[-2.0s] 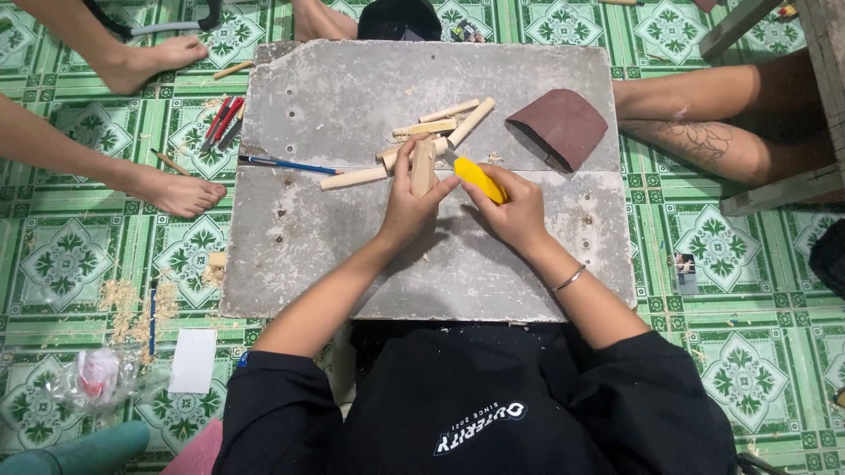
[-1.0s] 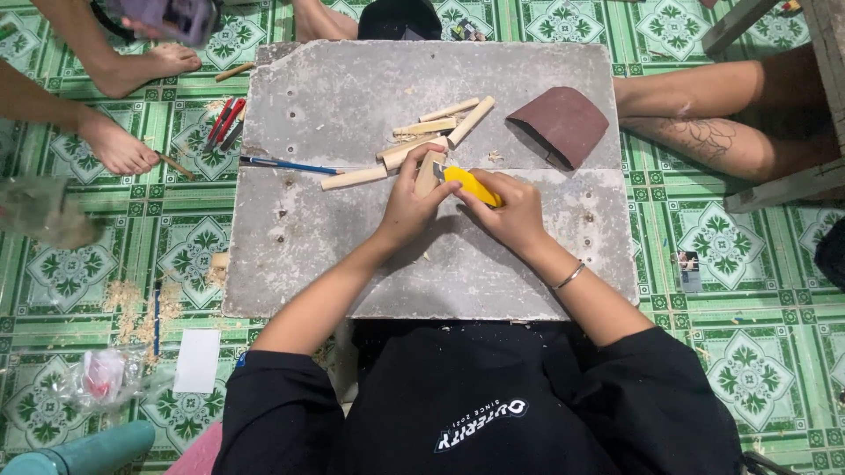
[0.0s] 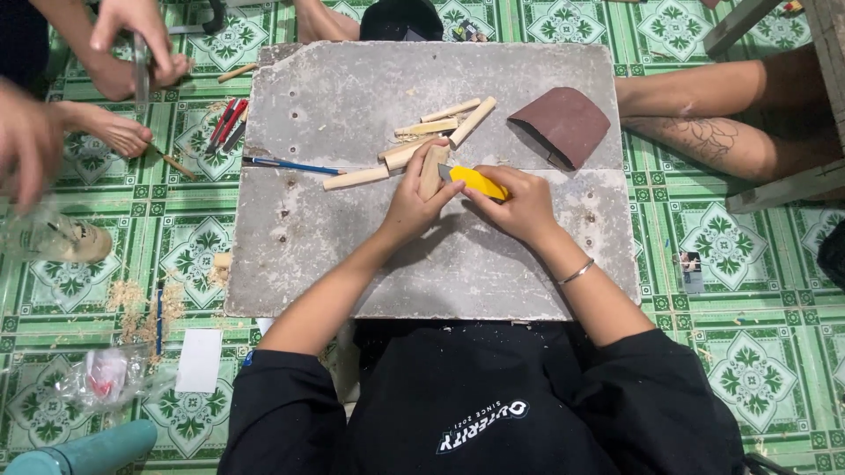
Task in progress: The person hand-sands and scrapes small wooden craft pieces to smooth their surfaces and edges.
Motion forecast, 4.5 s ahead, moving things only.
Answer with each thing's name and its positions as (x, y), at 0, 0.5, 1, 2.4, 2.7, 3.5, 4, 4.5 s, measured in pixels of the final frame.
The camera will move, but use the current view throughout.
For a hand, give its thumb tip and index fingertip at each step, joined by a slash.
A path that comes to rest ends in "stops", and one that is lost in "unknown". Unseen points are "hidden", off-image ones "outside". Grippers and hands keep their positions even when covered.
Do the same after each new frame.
yellow utility knife: (478, 182) (477, 183) (475, 181) (477, 179) (475, 183) (472, 184) (490, 166) (473, 186)
left hand: (466, 182)/(449, 134) (466, 182)/(447, 143) (463, 180)/(443, 143) (460, 183)/(442, 146) (461, 186)/(445, 152) stops
right hand: (471, 191)/(476, 172) (468, 192)/(476, 170) (466, 189)/(476, 169) (466, 187)/(475, 169) (468, 191)/(474, 172) (467, 193)/(479, 183) (479, 174)/(483, 174) (467, 196)/(475, 185)

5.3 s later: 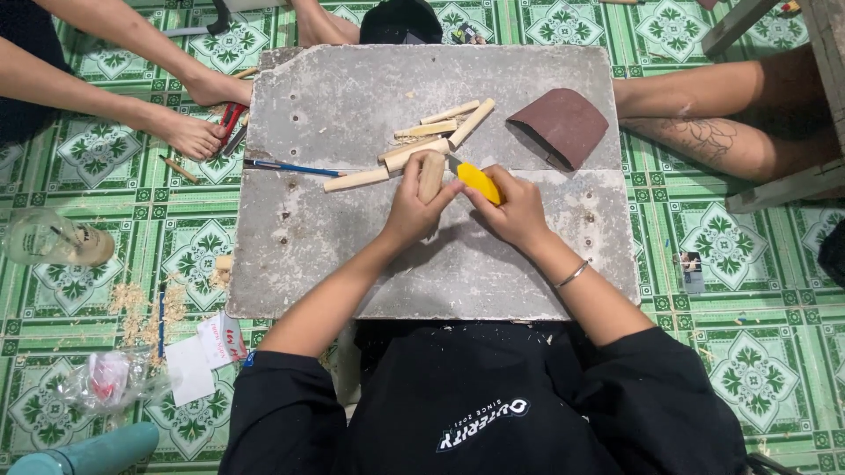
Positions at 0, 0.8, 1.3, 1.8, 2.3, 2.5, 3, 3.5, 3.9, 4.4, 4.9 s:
yellow utility knife: (477, 181) (477, 188) (477, 182) (464, 203) (468, 202) (470, 197) (470, 198) (478, 172) (470, 202) (471, 198) (470, 195)
left hand: (462, 185)/(443, 155) (464, 192)/(454, 155) (462, 185)/(447, 158) (418, 160)/(444, 154) (457, 203)/(441, 138) (457, 197)/(446, 145) (461, 207)/(447, 151) (460, 188)/(443, 154) (465, 208)/(448, 147) (459, 203)/(446, 148) (464, 206)/(442, 140)
right hand: (467, 190)/(478, 182) (472, 197)/(480, 187) (471, 189)/(480, 182) (459, 212)/(464, 193) (463, 213)/(465, 193) (464, 209)/(466, 188) (465, 210)/(468, 189) (467, 187)/(475, 170) (465, 212)/(470, 190) stops

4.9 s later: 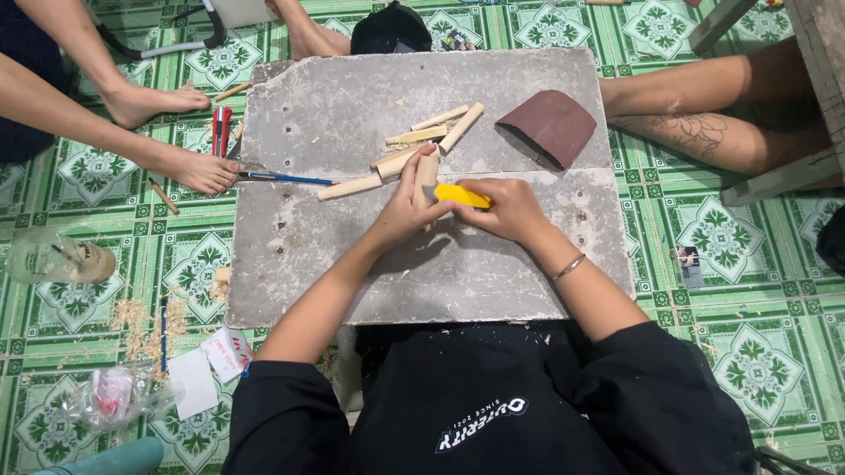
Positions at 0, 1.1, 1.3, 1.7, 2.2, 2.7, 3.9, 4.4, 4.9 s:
yellow utility knife: (461, 195) (454, 198) (466, 197) (459, 193) (462, 201) (463, 198) (449, 172) (453, 178) (459, 186)
short thick wooden stick: (425, 181) (421, 175) (437, 168) (427, 175) (426, 182) (429, 180) (412, 154) (415, 172) (421, 178)
left hand: (455, 207)/(430, 142) (450, 207)/(421, 148) (462, 196)/(433, 132) (452, 201)/(429, 144) (449, 205)/(422, 143) (449, 202)/(427, 145) (442, 186)/(416, 118) (436, 179)/(421, 141) (446, 192)/(428, 154)
right hand: (457, 207)/(460, 187) (453, 214)/(454, 196) (462, 207)/(464, 185) (455, 203)/(455, 184) (456, 212)/(460, 193) (458, 209)/(460, 188) (443, 183)/(447, 163) (448, 187)/(452, 168) (455, 197)/(459, 177)

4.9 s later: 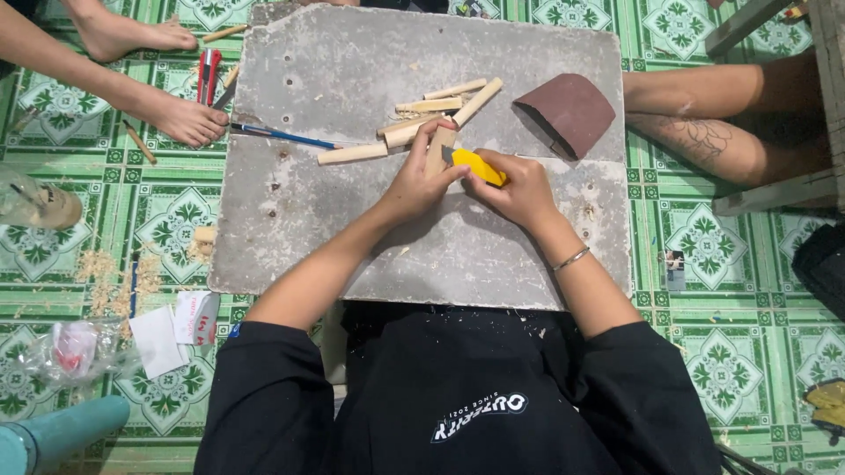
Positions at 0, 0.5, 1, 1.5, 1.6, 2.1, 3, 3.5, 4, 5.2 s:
yellow utility knife: (477, 166) (478, 166) (474, 180) (478, 178) (478, 180) (476, 177) (480, 173) (483, 161) (503, 142) (503, 136)
short thick wooden stick: (440, 152) (443, 154) (447, 155) (446, 153) (448, 156) (445, 156) (446, 156) (441, 151) (446, 143) (446, 133)
left hand: (465, 171)/(450, 127) (468, 172)/(459, 134) (467, 186)/(458, 126) (467, 186)/(458, 119) (469, 190)/(463, 124) (465, 182)/(459, 127) (470, 178)/(462, 127) (470, 173)/(451, 114) (453, 161)/(447, 116) (446, 140)/(439, 107)
right hand: (471, 177)/(477, 156) (474, 178)/(482, 159) (469, 190)/(473, 171) (471, 190)/(477, 167) (472, 191)/(477, 170) (472, 189)/(477, 167) (476, 186)/(482, 166) (478, 170)/(483, 152) (498, 147)/(496, 138) (497, 147)/(494, 140)

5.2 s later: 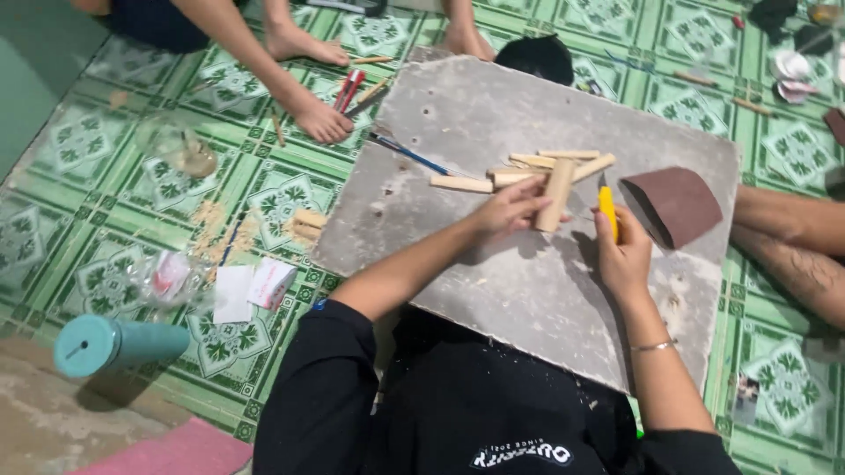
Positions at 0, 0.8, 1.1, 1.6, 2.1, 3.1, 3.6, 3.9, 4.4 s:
yellow utility knife: (607, 210) (618, 228) (611, 234) (590, 241) (580, 239) (586, 226) (585, 235) (582, 235) (585, 223)
short thick wooden stick: (554, 194) (552, 206) (563, 217) (562, 211) (558, 207) (552, 206) (556, 212) (554, 210) (552, 202)
left hand: (555, 200)/(553, 171) (564, 217)/(564, 182) (567, 225)/(571, 192) (571, 242)/(574, 179) (568, 238)/(568, 174) (571, 220)/(567, 178) (573, 236)/(574, 185) (571, 234)/(570, 185) (575, 218)/(565, 174)
right hand: (600, 218)/(597, 212) (613, 233)/(620, 223) (604, 241)/(615, 231) (583, 249)/(595, 236) (572, 248)/(588, 233) (579, 235)/(592, 222) (577, 241)/(591, 228) (576, 241)/(590, 228) (578, 229)/(587, 220)

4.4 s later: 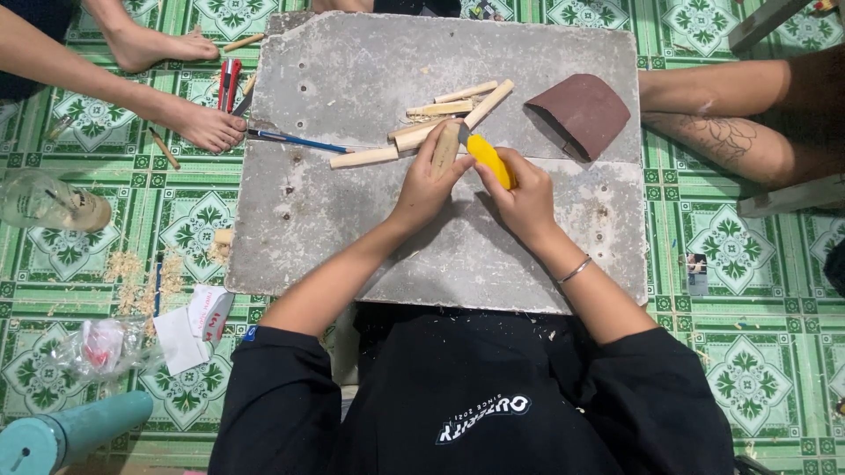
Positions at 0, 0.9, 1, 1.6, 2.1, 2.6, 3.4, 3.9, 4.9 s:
left hand: (472, 159)/(451, 114) (477, 177)/(462, 122) (477, 176)/(462, 121) (474, 172)/(459, 118) (479, 172)/(457, 115) (483, 177)/(467, 120) (480, 170)/(463, 119) (479, 166)/(460, 117) (481, 176)/(471, 135)

